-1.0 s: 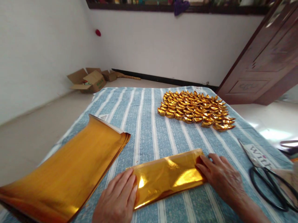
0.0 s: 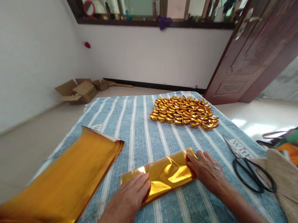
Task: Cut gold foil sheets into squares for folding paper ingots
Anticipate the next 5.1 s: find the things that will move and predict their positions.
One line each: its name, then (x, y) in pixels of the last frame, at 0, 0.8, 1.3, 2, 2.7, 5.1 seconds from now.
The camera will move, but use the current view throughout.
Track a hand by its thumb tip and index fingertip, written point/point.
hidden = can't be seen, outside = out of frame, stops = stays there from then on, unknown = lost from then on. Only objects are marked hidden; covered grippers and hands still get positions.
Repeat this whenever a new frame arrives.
folded gold foil sheet: (161, 177) (160, 173) (159, 171) (160, 171) (160, 176) outside
left hand: (139, 191)/(151, 183) (153, 181)/(165, 169) (153, 181)/(165, 168) (151, 181)/(164, 168) (156, 180)/(165, 169) outside
right hand: (191, 163)/(189, 157) (190, 163)/(187, 155) (190, 160)/(188, 152) (196, 155)/(191, 156) (191, 159)/(190, 164) (199, 177)/(192, 156)

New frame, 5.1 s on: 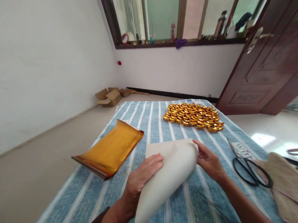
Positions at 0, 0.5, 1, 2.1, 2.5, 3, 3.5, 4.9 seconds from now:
folded gold foil sheet: (170, 170) (174, 181) (171, 163) (172, 160) stops
left hand: (160, 183)/(166, 167) (157, 203)/(162, 191) unknown
right hand: (195, 156)/(192, 143) (201, 177)/(189, 174) (188, 171)/(186, 173) (182, 154)/(190, 143) (181, 152)/(181, 147) (178, 155)/(175, 149) (181, 151)/(178, 144) (181, 144)/(180, 146)

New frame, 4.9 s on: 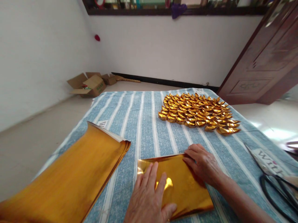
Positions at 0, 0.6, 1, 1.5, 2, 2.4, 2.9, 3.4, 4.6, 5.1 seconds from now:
folded gold foil sheet: (172, 185) (172, 184) (172, 184) (172, 184) (173, 184) (174, 184) (169, 179) stops
left hand: (168, 205)/(165, 176) (169, 205)/(165, 176) (170, 203)/(164, 175) (168, 204)/(164, 175) (172, 210)/(165, 176) (176, 205)/(166, 174) (177, 201)/(166, 172) (178, 214)/(165, 172) (171, 186)/(171, 175) (183, 186)/(174, 167)
right hand: (186, 157)/(186, 159) (185, 152)/(188, 160) (186, 152)/(188, 160) (185, 151)/(188, 159) (187, 153)/(189, 161) (187, 156)/(186, 161) (170, 171)/(183, 163) (171, 174)/(184, 157) (171, 177)/(184, 157) (181, 176)/(183, 158)

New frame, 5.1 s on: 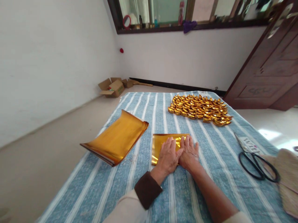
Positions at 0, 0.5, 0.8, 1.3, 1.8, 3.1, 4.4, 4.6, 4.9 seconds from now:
black-handled scissors: (249, 157) (249, 157) (249, 157) (249, 157) (249, 157) (239, 151) (199, 171) (204, 171) (211, 169)
left hand: (180, 150)/(175, 140) (175, 150)/(171, 139) (177, 151)/(172, 141) (171, 146)/(170, 139) (166, 142)/(167, 136) (173, 148)/(173, 145) (197, 175)/(199, 176) (202, 176)/(200, 177) (210, 175)/(206, 175)
right hand: (181, 149)/(183, 138) (176, 149)/(184, 138) (184, 149)/(187, 138) (185, 144)/(183, 137) (183, 150)/(181, 145) (247, 161)/(245, 154) (199, 181)/(193, 183) (202, 179)/(193, 189) (210, 179)/(197, 175)

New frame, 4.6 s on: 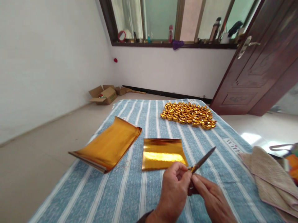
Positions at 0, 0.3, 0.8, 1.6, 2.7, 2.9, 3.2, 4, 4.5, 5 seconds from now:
folded gold foil sheet: (164, 154) (164, 154) (164, 154) (165, 153) (166, 153) (166, 154) (165, 153) (164, 153) (168, 148) (167, 147)
black-handled scissors: (193, 170) (199, 167) (204, 163) (206, 151) (202, 148) (200, 150) (200, 154) (199, 156) (201, 152) (201, 152)
left hand: (191, 173)/(189, 175) (197, 171)/(195, 172) (204, 167)/(200, 167) (164, 141)/(167, 140) (163, 140)/(165, 143) (163, 140)/(166, 141) (167, 150)/(171, 144) (172, 170)/(175, 159) (177, 161)/(178, 151) (176, 160)/(177, 151)
right hand: (191, 176)/(184, 188) (197, 174)/(187, 174) (204, 165)/(195, 163) (205, 154)/(212, 160) (202, 152)/(208, 155) (202, 154)/(206, 157) (201, 157)/(206, 161) (199, 160)/(208, 165) (201, 153)/(206, 160) (202, 153)/(201, 153)

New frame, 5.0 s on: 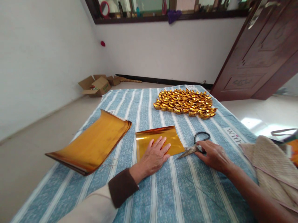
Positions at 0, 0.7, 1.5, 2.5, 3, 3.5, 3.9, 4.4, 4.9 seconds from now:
folded gold foil sheet: (159, 142) (159, 142) (160, 142) (160, 143) (160, 143) (160, 143) (160, 143) (166, 138) (167, 136)
black-handled scissors: (196, 147) (194, 149) (195, 151) (195, 154) (193, 154) (192, 154) (194, 155) (197, 148) (194, 145)
right hand: (197, 148)/(197, 147) (196, 150)/(193, 150) (197, 153)/(195, 151) (197, 156)/(194, 153) (195, 156)/(193, 153) (193, 156)/(193, 155) (195, 158)/(194, 155) (198, 150)/(197, 148) (196, 146)/(195, 147)

